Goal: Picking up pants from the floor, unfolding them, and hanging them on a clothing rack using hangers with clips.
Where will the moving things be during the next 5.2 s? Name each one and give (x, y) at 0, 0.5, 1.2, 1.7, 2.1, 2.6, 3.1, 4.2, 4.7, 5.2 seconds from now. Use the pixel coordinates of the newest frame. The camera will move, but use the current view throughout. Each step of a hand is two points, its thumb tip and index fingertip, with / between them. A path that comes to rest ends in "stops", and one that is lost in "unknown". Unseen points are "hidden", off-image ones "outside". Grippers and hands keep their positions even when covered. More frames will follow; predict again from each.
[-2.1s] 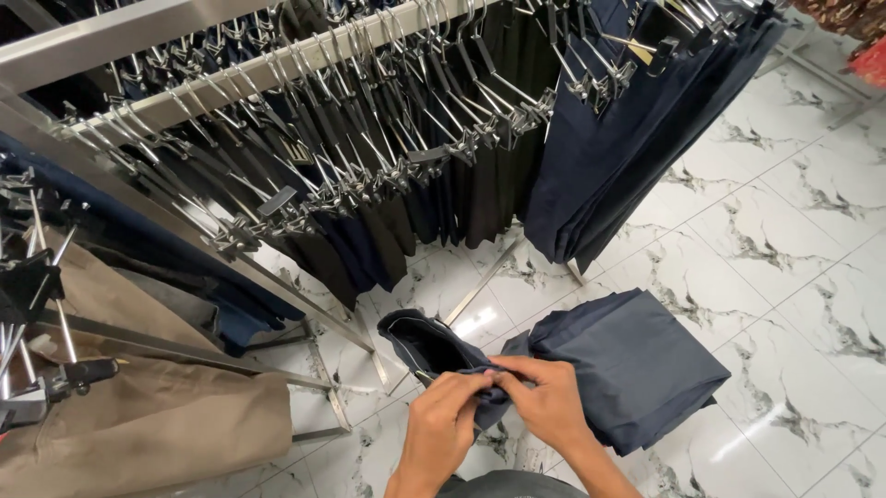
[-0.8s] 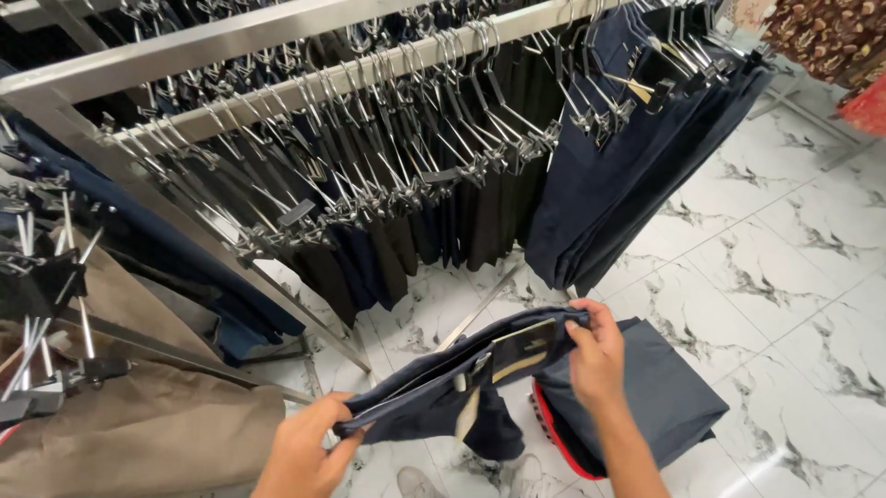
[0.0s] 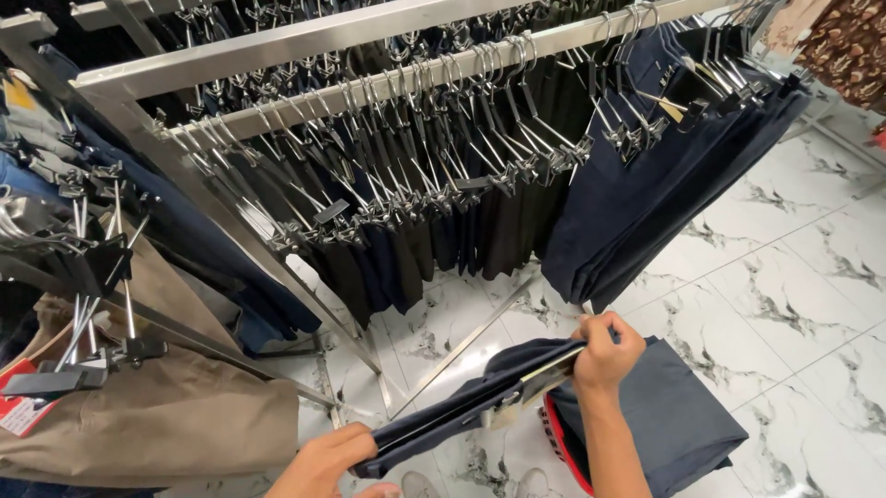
navy blue pants: (471, 401) (484, 416) (478, 397) (492, 424) (395, 410) (419, 393) (395, 376) (432, 425) (426, 426) (401, 419)
left hand: (396, 477)/(368, 474) (371, 450)/(378, 451) (380, 449)/(369, 452) (495, 432)/(479, 400) (486, 421)/(473, 420) (519, 413)/(493, 417) (511, 415)/(484, 405) (474, 427)/(447, 410) (476, 431)/(452, 417) (487, 442)/(460, 427)
right hand: (590, 324)/(588, 345) (604, 329)/(614, 362) (595, 334)/(608, 367) (505, 352)/(527, 390) (510, 401)/(501, 394) (498, 454)/(520, 440) (506, 448)/(507, 431) (529, 394)/(537, 436) (529, 402)/(509, 401) (497, 411)/(482, 378)

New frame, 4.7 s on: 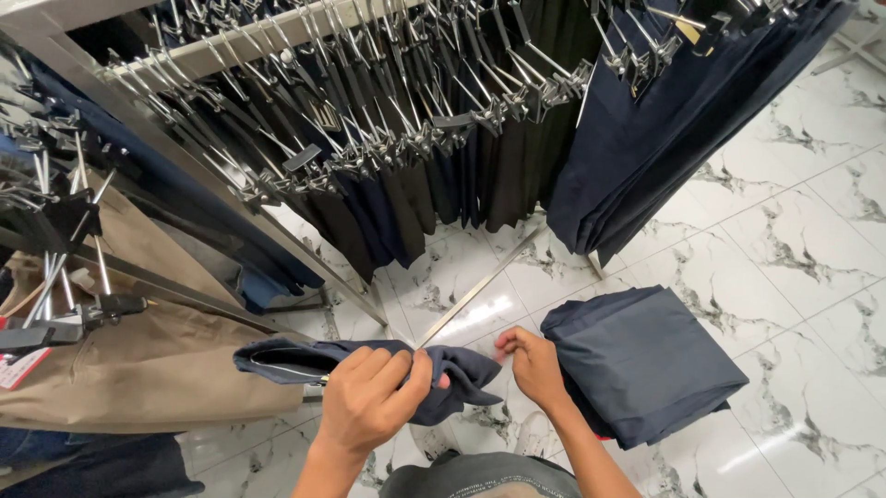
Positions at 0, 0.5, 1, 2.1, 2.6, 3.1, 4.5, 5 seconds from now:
navy blue pants: (395, 371) (382, 365) (425, 388) (405, 366) (458, 346) (473, 325) hidden hidden
left hand: (445, 375)/(422, 362) (456, 385)/(431, 371) (441, 370)/(415, 366) (431, 373)/(419, 361) (391, 374)/(400, 331) (392, 331)/(400, 319) (755, 6)/(742, 10) (765, 5)/(764, 7)
right hand: (519, 350)/(498, 348) (484, 357)/(470, 326) (477, 386)/(463, 359) (461, 377)/(466, 322) (516, 331)/(496, 311) (535, 317)/(540, 303) unknown

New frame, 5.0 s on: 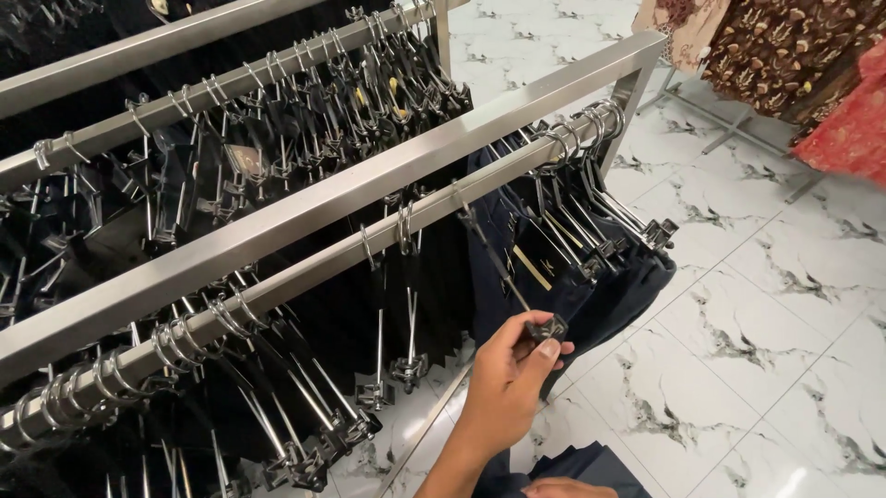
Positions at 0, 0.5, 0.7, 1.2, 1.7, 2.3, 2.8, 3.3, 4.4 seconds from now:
navy blue pants: hidden (513, 497) outside outside outside outside outside outside outside
metal clip hanger: (501, 271) (489, 275) (485, 303) (461, 472) outside outside outside outside outside
left hand: (554, 342)/(561, 324) (550, 364)/(560, 342) (547, 394)/(558, 373) outside outside outside outside outside outside

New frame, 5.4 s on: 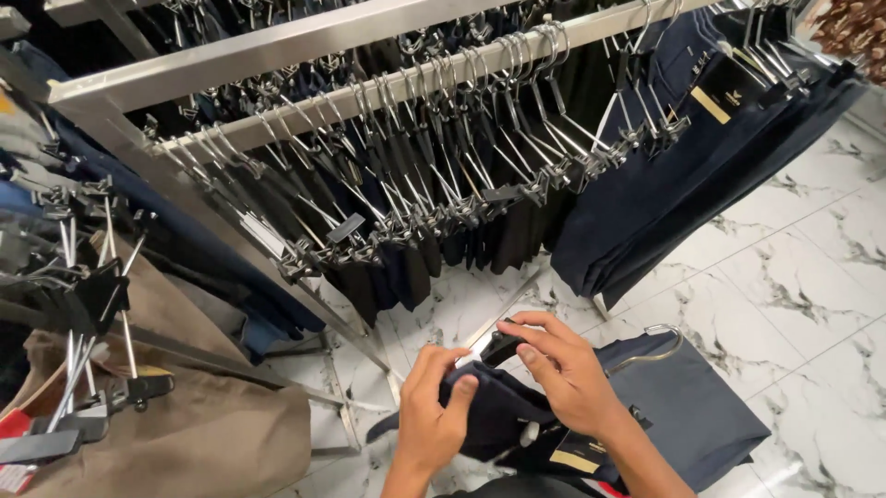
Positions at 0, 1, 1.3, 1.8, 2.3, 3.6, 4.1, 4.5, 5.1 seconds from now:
navy blue pants: (505, 415) (503, 389) (504, 381) (508, 385) (502, 380) (501, 397) (498, 388) (504, 366) (533, 367)
metal clip hanger: (588, 376) (585, 359) (580, 361) (570, 368) (552, 371) (465, 359) (452, 346) (467, 340) (504, 338)
left hand: (469, 373)/(469, 360) (486, 374)/(492, 374) (490, 372)/(496, 367) (496, 373)/(501, 360) (471, 369)/(473, 356) (466, 349)/(465, 363) (438, 333)/(445, 347) (454, 333)/(458, 345) (490, 334)/(493, 338)
right hand: (527, 346)/(500, 326) (527, 362)/(525, 336) (517, 371)/(513, 345) (503, 386)/(512, 340) (567, 379)/(557, 360) (617, 369)/(566, 393) (566, 406)/(587, 392) (545, 374)/(532, 340) (584, 386)/(560, 370)

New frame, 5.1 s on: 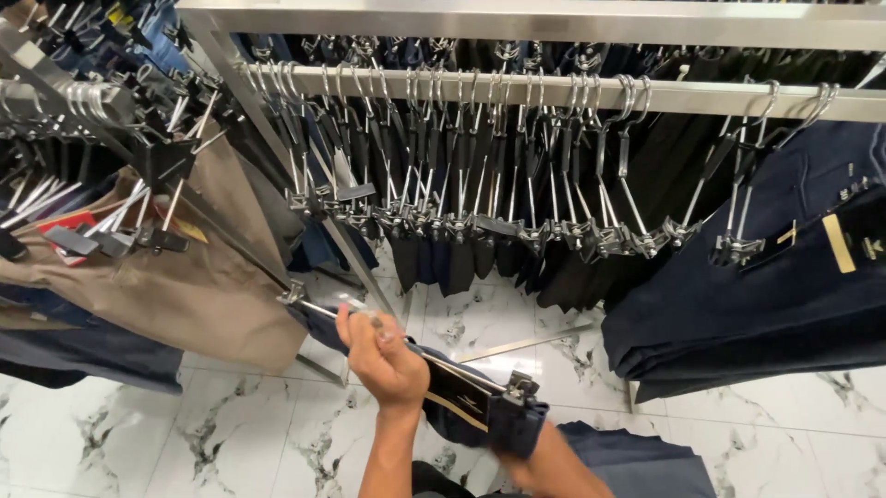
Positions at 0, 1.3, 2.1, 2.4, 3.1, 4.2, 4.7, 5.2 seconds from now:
navy blue pants: (443, 394) (390, 374) (406, 380) (388, 383) (350, 367) (417, 377) (437, 389) (440, 391)
metal clip hanger: (399, 349) (328, 333) (339, 343) (316, 344) (276, 325) (354, 342) (397, 353) (376, 342)
left hand: (377, 336)/(398, 345) (303, 325)/(337, 329) (307, 332)/(341, 336) (283, 335)/(321, 341) (210, 302)/(263, 311) (306, 324)/(352, 331) (375, 338)/(399, 351) (332, 325)/(374, 336)
right hand: (502, 444)/(491, 417) (448, 414)/(444, 405) (487, 409)/(485, 406) (473, 407)/(469, 385) (368, 476)/(366, 432) (474, 434)/(478, 399) (481, 440)/(475, 421) (478, 415)/(481, 383)

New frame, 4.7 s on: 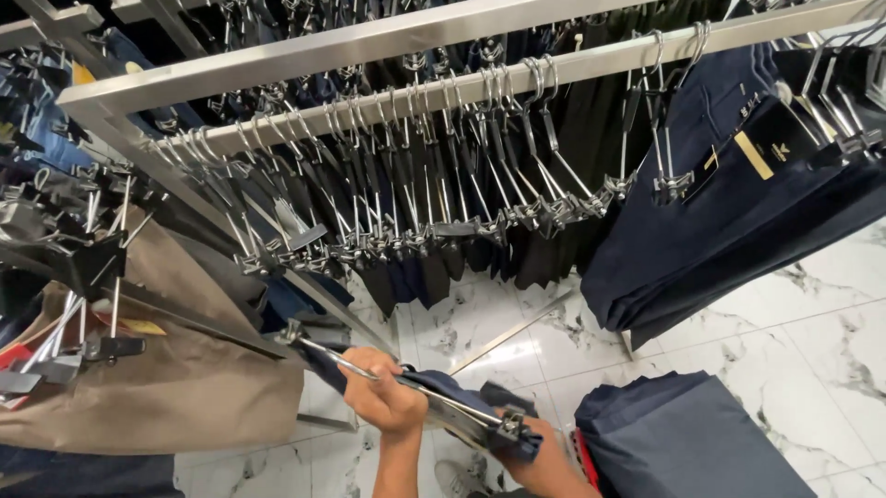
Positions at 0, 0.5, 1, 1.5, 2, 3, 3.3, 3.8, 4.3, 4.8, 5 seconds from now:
navy blue pants: (446, 401) (450, 403) (492, 399) (503, 382) (527, 367) (509, 373) (507, 364) (512, 385) (517, 376) (505, 387) (511, 374)
metal clip hanger: (396, 380) (372, 376) (449, 374) (584, 337) (628, 309) (631, 323) (628, 315) (634, 325) (635, 316) (612, 329) (575, 337)
left hand: (370, 373)/(398, 377) (323, 374)/(368, 370) (466, 365)/(478, 363) (452, 404)/(429, 386) (499, 426)/(487, 402) (480, 424)/(470, 376) (498, 430)/(480, 409) (491, 433)/(475, 402) (516, 446)/(507, 437) (478, 421)/(479, 418) (453, 408)/(456, 395)
right hand: (503, 436)/(492, 420) (493, 413)/(486, 381) (524, 390)/(539, 342) (581, 342)/(576, 335) (624, 310)/(622, 308) (630, 323)/(626, 319) (624, 321)/(626, 314) (631, 326)/(633, 319) (632, 320)/(633, 317) (614, 332)/(614, 325) (585, 347)/(572, 336)

